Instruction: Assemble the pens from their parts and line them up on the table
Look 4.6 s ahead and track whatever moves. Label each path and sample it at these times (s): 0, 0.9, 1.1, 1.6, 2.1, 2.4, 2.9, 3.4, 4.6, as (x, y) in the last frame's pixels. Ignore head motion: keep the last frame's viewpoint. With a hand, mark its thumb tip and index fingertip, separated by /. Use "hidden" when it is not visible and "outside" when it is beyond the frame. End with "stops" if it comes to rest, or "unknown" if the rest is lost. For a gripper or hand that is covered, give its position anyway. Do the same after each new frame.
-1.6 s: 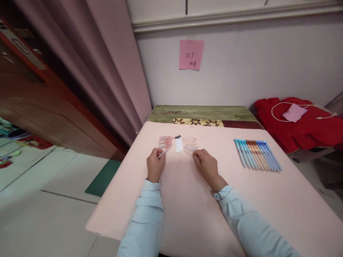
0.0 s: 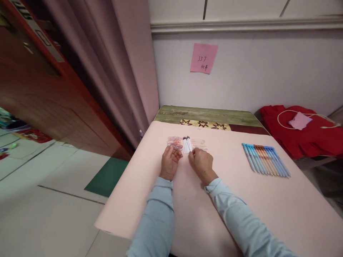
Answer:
translucent pink pen upper barrel: (174, 151) (179, 152) (183, 156) (175, 151) stops
white pen refill: (190, 145) (190, 154) (195, 148) (179, 149) stops
left hand: (173, 145)/(175, 145) (189, 150)/(187, 152) (192, 154)/(190, 147) (180, 146)/(178, 151) (177, 145)/(177, 152) (177, 145)/(176, 152) (181, 146)/(179, 152) stops
right hand: (193, 152)/(194, 155) (195, 162)/(196, 165) (199, 158)/(200, 162) (205, 155)/(206, 157) (200, 156)/(199, 154) (200, 157)/(199, 155) stops

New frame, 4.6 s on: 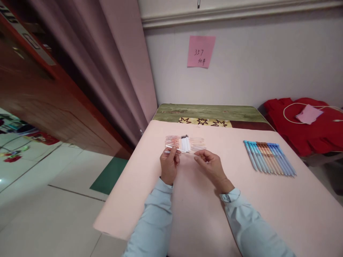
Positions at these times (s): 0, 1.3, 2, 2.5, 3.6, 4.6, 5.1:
translucent pink pen upper barrel: (169, 152) (170, 152) (168, 147) (171, 148) (174, 147) stops
white pen refill: (177, 150) (179, 151) (184, 152) (185, 154) (186, 152) (185, 152) hidden
left hand: (176, 147)/(175, 153) (178, 147)/(176, 153) (171, 147)/(170, 148) (175, 148)/(176, 146) (180, 148)/(181, 149) (182, 150)/(180, 148) (183, 151)/(180, 150)

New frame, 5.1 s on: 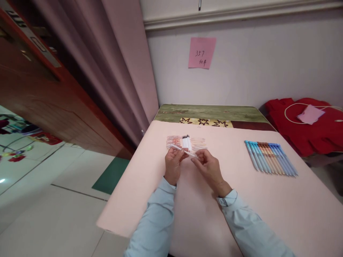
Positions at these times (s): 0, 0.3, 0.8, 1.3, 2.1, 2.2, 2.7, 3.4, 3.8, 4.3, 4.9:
translucent pink pen upper barrel: (177, 148) (177, 148) (178, 147) (179, 147) (240, 148) (244, 146) (244, 149) stops
translucent pink pen lower barrel: (192, 155) (192, 156) (191, 155) (191, 156) (248, 160) (250, 157) (249, 159) (248, 163) stops
left hand: (184, 150)/(181, 149) (184, 150)/(182, 149) (185, 151)/(182, 150) (186, 151)/(183, 150) (188, 155)/(186, 154) (188, 156)/(186, 156) (176, 150)/(176, 152) (172, 146)/(171, 144) (178, 145)/(178, 145) (184, 150)/(183, 151) (184, 152)/(182, 154)
right hand: (194, 158)/(196, 156) (194, 158)/(195, 157) (193, 158)/(193, 156) (192, 158)/(194, 157) (252, 165)/(252, 165) (255, 162)/(255, 162) (231, 153)/(230, 154) (209, 142)/(208, 145) (200, 146)/(199, 148) (190, 151)/(190, 152) (192, 151)/(193, 152)

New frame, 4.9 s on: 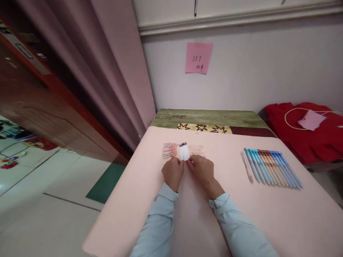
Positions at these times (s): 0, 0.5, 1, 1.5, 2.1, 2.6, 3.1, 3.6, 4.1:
white pen refill: (181, 152) (182, 151) (182, 151) (182, 152) (183, 148) (186, 146) (190, 149) (186, 155) (195, 143)
translucent pink pen lower barrel: hidden (197, 157) (197, 156) (198, 152) (199, 146) (205, 143) (202, 147) (192, 159) (198, 147)
left hand: (181, 161)/(179, 164) (180, 158)/(180, 160) (182, 160)/(180, 160) (183, 161)/(180, 164) (179, 155)/(179, 157) (176, 151)/(176, 152) (176, 151)/(177, 153) (172, 151)/(173, 151) (167, 159)/(167, 155)
right hand: (190, 160)/(191, 162) (204, 160)/(205, 161) (202, 160)/(202, 158) (203, 156)/(202, 157) (203, 149)/(202, 149) (212, 143)/(209, 142) (207, 146)/(205, 147) (191, 163)/(191, 162) (198, 151)/(199, 150)

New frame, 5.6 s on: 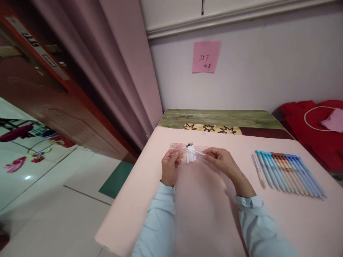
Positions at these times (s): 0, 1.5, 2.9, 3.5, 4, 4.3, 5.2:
white pen refill: (196, 151) (188, 152) hidden hidden hidden hidden hidden
translucent pink pen lower barrel: (202, 153) (195, 155) (193, 157) (191, 156) (229, 172) (262, 186) (262, 186)
translucent pink pen upper barrel: (178, 151) (176, 150) (177, 150) (177, 148) (219, 158) (252, 166) (252, 166)
left hand: (179, 152)/(178, 150) (183, 150)/(185, 151) (182, 151)/(185, 152) (183, 151)/(184, 154) (201, 149)/(204, 155) (200, 151)/(203, 157) (186, 160)/(186, 161)
right hand: (204, 157)/(203, 156) (196, 152)/(197, 161) (191, 157)/(195, 159) (192, 156)/(195, 163) (192, 150)/(192, 156) (189, 153)/(189, 158) (201, 159)/(200, 161)

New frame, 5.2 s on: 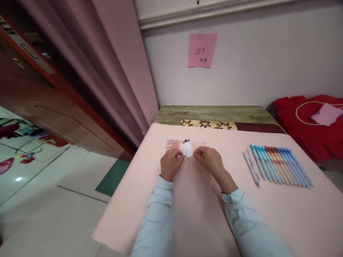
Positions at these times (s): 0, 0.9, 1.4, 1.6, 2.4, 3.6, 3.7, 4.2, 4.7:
white pen refill: (184, 149) (184, 149) (189, 140) (193, 140) (182, 145) (180, 150) (181, 150) (186, 152) (194, 141)
translucent pink pen lower barrel: hidden (198, 152) (199, 153) (199, 153) (200, 146) (195, 152) (194, 153) (194, 156) (199, 147)
left hand: (183, 156)/(182, 157) (182, 158)/(182, 159) (186, 153)/(186, 156) (187, 153)/(188, 155) (172, 146)/(170, 147) (169, 146)/(167, 148) (169, 146)/(167, 149) (177, 147)/(175, 146) (170, 159)/(171, 156)
right hand: (198, 155)/(197, 157) (200, 152)/(201, 156) (205, 156)/(204, 157) (204, 157)/(204, 156) (207, 150)/(204, 147) (200, 155)/(197, 155) (200, 155)/(196, 155) (196, 159)/(193, 159) (200, 150)/(200, 149)

